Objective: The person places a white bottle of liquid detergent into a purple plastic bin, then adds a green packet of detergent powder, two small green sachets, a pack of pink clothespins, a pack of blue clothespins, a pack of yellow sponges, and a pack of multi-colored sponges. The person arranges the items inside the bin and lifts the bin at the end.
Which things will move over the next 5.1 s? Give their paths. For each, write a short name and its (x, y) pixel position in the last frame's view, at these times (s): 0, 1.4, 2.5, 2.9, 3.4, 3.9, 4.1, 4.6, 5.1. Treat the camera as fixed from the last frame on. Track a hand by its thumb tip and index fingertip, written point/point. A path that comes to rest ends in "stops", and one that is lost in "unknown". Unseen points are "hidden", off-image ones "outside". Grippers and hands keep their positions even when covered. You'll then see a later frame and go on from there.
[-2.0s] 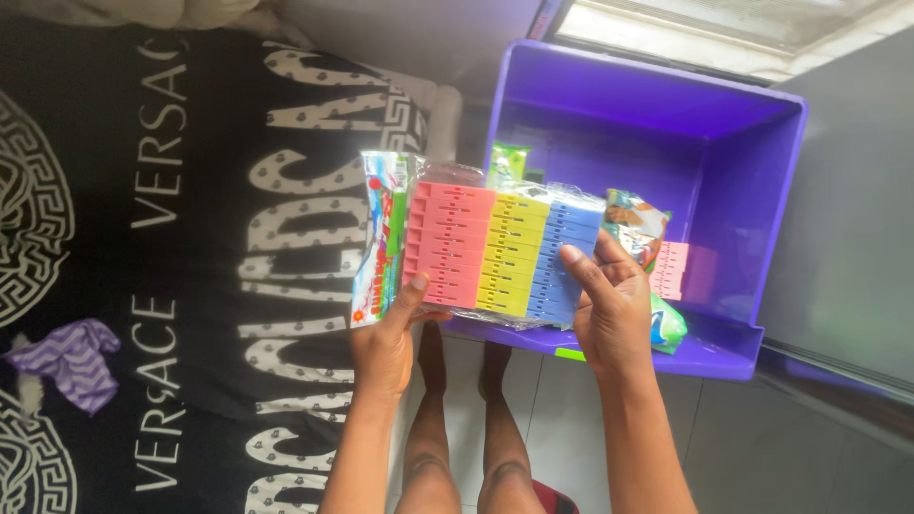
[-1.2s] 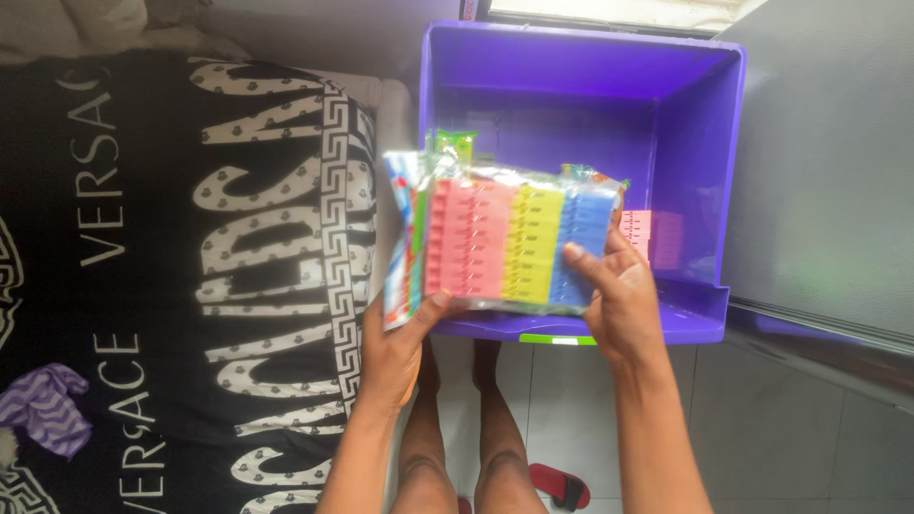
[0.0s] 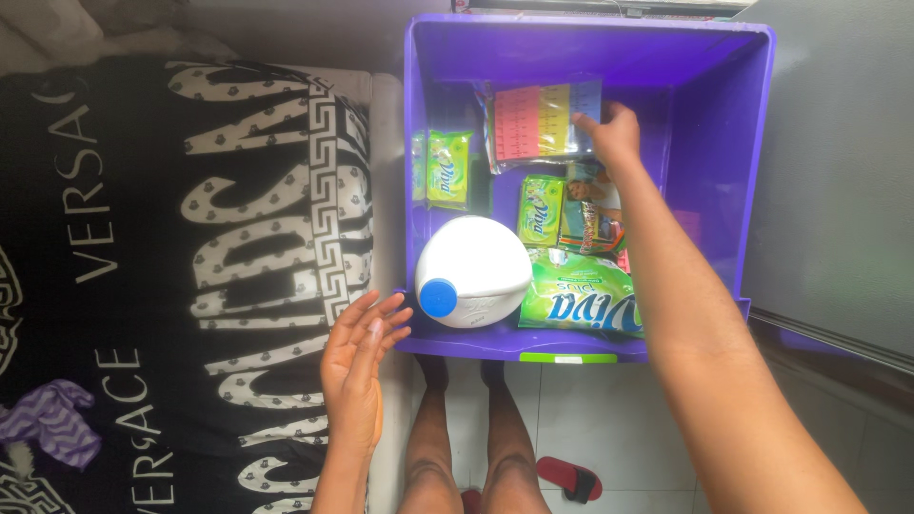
pack of multi-colored clothespins: (540, 123) (560, 175) (560, 175) (560, 175) (560, 175) (560, 175) (560, 175) (550, 114) (547, 77)
purple plastic bin: (574, 191) (574, 191) (574, 191) (574, 191) (574, 191) (574, 191) (575, 206) (561, 186) (558, 171)
left hand: (376, 322)/(378, 292) (407, 360)/(342, 304) (461, 375)/(385, 304) (460, 375)/(384, 302) (434, 362)/(394, 295) (389, 221)/(357, 191) (415, 192)/(371, 161) (414, 186)/(398, 175) (400, 182)/(399, 162)
right hand: (576, 117)/(593, 107) (646, 349)/(673, 326) (610, 329)/(636, 300) (612, 333)/(637, 302) (622, 332)/(657, 300) (682, 346)/(718, 357) (665, 329)/(672, 322) (647, 315)/(641, 305) (650, 300)/(646, 292)

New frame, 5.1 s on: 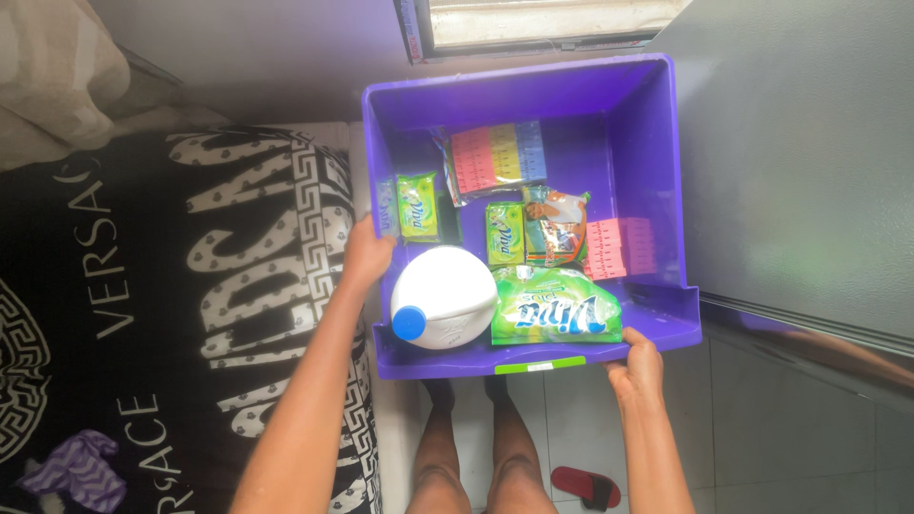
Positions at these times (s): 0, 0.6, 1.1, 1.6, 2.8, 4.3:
pack of multi-colored clothespins: (493, 158) (480, 130) (465, 147) (460, 162) (511, 262) (538, 231)
purple plastic bin: (528, 217) (518, 225) (510, 236) (505, 248) (554, 350) (565, 289)
left hand: (389, 236)/(388, 219) (366, 247)/(364, 227) (360, 268)/(359, 253) (355, 282)/(353, 264) (389, 363)/(386, 329) (441, 304)/(441, 279)
right hand: (623, 328)/(621, 320) (632, 343)/(626, 338) (632, 342)/(627, 336) (632, 353)/(627, 346) (666, 481)/(655, 470) (642, 399)/(638, 391)

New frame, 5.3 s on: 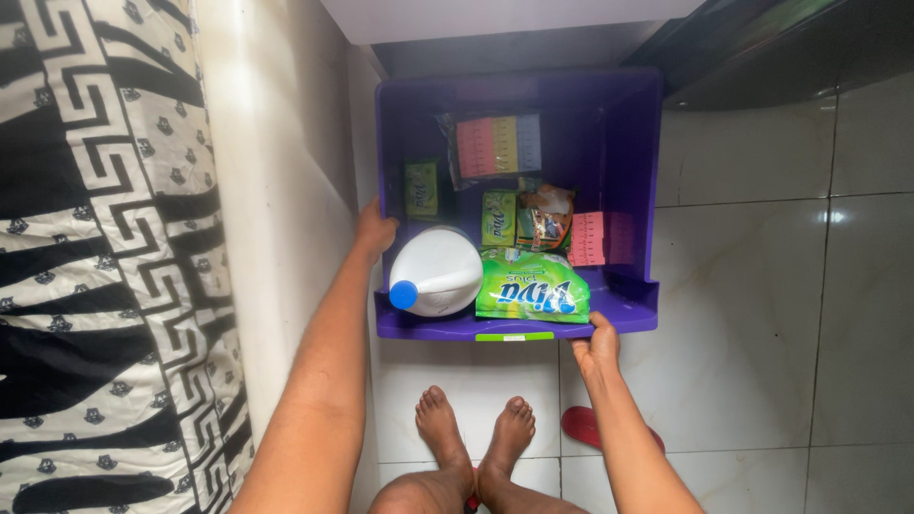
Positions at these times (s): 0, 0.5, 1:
left hand: (393, 222)/(393, 201) (406, 222)/(395, 202) (400, 261)/(372, 228)
right hand: (588, 313)/(586, 307) (598, 306)/(591, 301) (618, 324)/(667, 302)

